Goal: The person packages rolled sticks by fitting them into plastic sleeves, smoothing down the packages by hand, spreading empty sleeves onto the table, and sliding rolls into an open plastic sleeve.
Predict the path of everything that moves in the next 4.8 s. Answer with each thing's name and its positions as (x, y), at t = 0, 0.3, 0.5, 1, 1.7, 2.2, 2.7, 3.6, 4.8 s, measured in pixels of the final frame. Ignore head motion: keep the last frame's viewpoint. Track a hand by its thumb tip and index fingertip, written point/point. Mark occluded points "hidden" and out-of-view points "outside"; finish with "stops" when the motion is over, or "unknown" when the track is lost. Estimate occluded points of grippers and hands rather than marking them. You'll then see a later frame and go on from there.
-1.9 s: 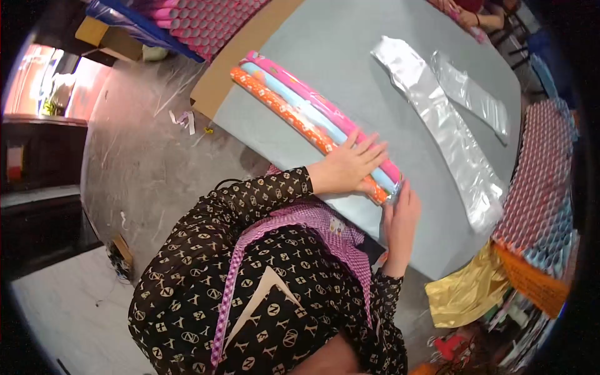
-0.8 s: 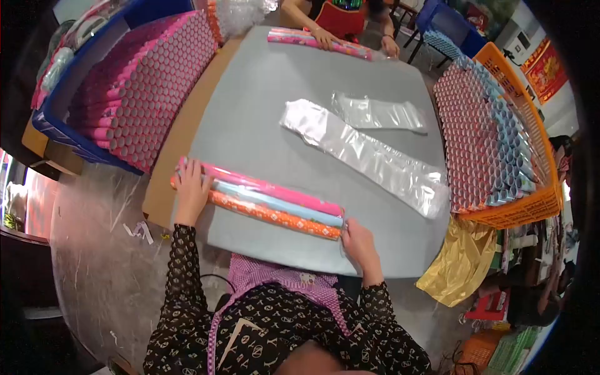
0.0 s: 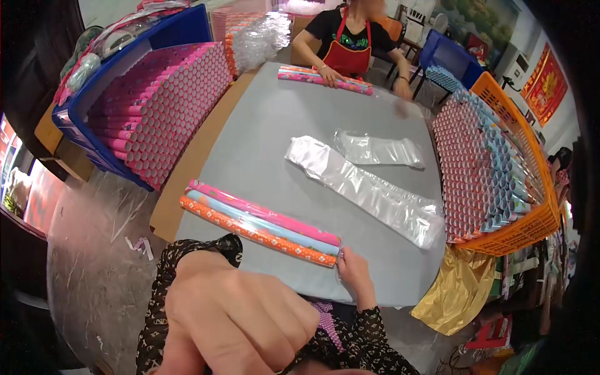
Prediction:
three wrapping paper rolls in a clear sleeve: (260, 225) (260, 225) (262, 224) (266, 223) (265, 227) (268, 230) (265, 232) (258, 234) (277, 240)
left hand: outside outside outside (265, 250)/(284, 261) (238, 216)/(236, 196) (237, 216)/(236, 197) (236, 217)/(236, 198) (236, 220)/(235, 201) (231, 217)/(232, 199)

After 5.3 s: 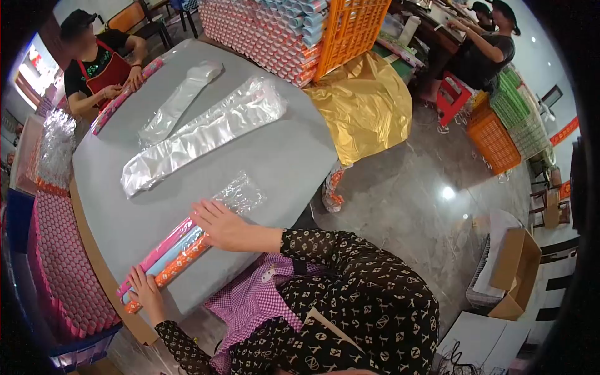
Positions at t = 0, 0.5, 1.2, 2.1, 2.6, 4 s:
three wrapping paper rolls in a clear sleeve: (176, 253) (172, 253) (152, 272) (154, 280) (159, 280) (178, 266)
left hand: (149, 277)/(137, 266) (150, 282)/(137, 274) (147, 298)/(127, 292) (140, 324)/(128, 319) (144, 320)/(130, 313) (173, 319)/(138, 303)
right hand: (205, 240)/(194, 215) (201, 235)/(187, 210) (181, 235)/(164, 213) (196, 229)/(183, 205) (204, 232)/(196, 203) (235, 205)/(210, 190)

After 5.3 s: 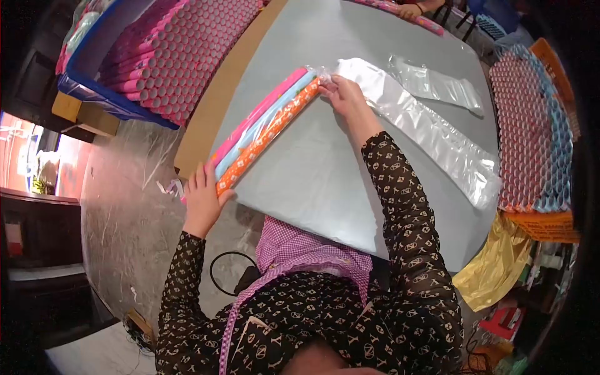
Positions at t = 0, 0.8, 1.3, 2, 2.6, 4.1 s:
three wrapping paper rolls in a clear sleeve: (258, 129) (272, 82) (276, 67) (277, 56) (278, 55) (271, 65)
left hand: (229, 191)/(207, 162) (264, 129)/(247, 107) (275, 105)/(256, 84) (277, 90)/(256, 72) (279, 85)/(257, 68) (334, 129)/(333, 118)
right hand: (330, 75)/(324, 74) (387, 196)/(383, 186) (384, 215)/(382, 207) (386, 214)/(384, 208) (384, 214)/(383, 208) (484, 195)/(490, 199)

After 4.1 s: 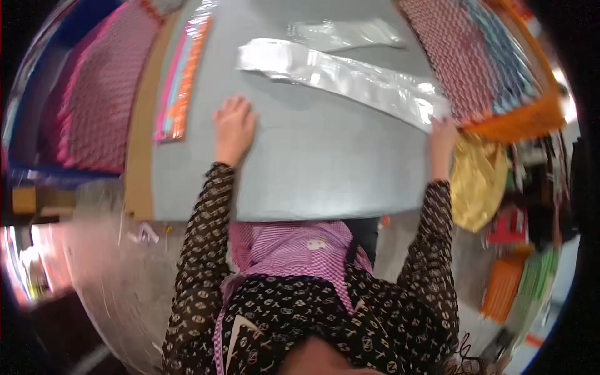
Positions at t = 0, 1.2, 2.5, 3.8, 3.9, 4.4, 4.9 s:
three wrapping paper rolls in a clear sleeve: (180, 77) (180, 77) (180, 77) (180, 77) (180, 77) (179, 75) (179, 65)
empty clear plastic sleeve: (349, 80) (352, 83) (314, 115) (315, 123) (317, 121) (312, 116) (313, 110)
left hand: (252, 114)/(248, 104) (282, 120)/(285, 119) (309, 183)/(307, 176) (293, 166)/(282, 143) (252, 145)/(234, 124) (186, 123)/(171, 106) (181, 108)/(167, 93)
right hand: (433, 117)/(441, 119) (418, 105)/(418, 102) (344, 178)/(351, 175) (395, 164)/(386, 156) (425, 161)/(413, 154) (416, 155)/(411, 152) (407, 150)/(402, 150)

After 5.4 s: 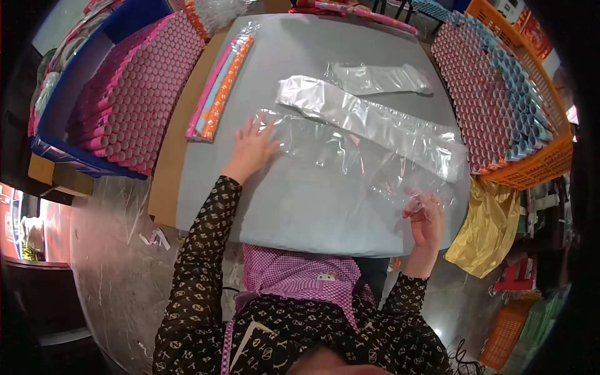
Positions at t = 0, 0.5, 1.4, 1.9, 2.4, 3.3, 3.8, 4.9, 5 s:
empty clear plastic sleeve: (347, 157) (322, 179) (286, 145) (291, 146) stops
pink wrapping paper roll: hidden hidden hidden hidden (85, 117) (86, 116) (97, 110) (244, 160) (267, 162)
left hand: (278, 145)/(272, 122) (241, 174)/(236, 157) (218, 174)/(207, 164) (220, 177)/(211, 166) (224, 178)/(214, 165) (225, 177)/(213, 165) (222, 177)/(212, 166) (222, 149)/(229, 138) (249, 153)/(253, 143)
right hand: (424, 199)/(420, 197) (437, 196)/(431, 196) (396, 147)/(397, 138) (217, 82)/(211, 74) (107, 104)/(99, 97) (117, 101)/(111, 95) (124, 99)/(126, 91) (350, 200)/(339, 214) (365, 205)/(356, 211)

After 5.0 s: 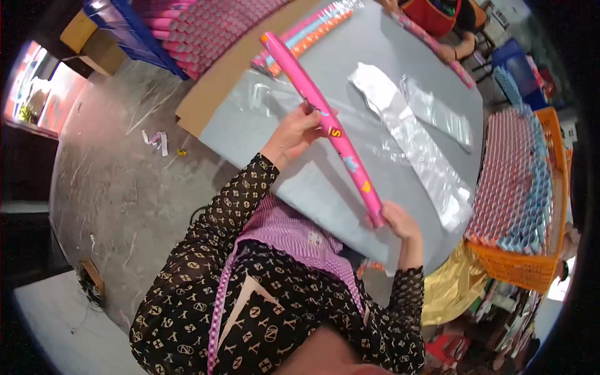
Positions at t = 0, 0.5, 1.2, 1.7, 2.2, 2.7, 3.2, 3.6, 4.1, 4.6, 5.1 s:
pink wrapping paper roll: (330, 127) (379, 189) (393, 192) (401, 191) stops
light blue wrapping paper roll: hidden hidden hidden hidden hidden hidden hidden hidden (551, 195) (551, 182) (551, 157)
left hand: (319, 111)/(324, 104) (347, 154)/(352, 149) (331, 150)/(334, 137) (327, 153)/(332, 147) stops
right hand: (382, 208)/(369, 208) (396, 219)/(400, 200) (410, 215)/(413, 200) (411, 209)/(414, 196) (412, 209)/(418, 194) (442, 197)/(448, 184) (533, 162)/(537, 160) (546, 169)/(551, 166) (543, 172)/(544, 171) (540, 158)/(540, 158) (553, 165)/(553, 156)

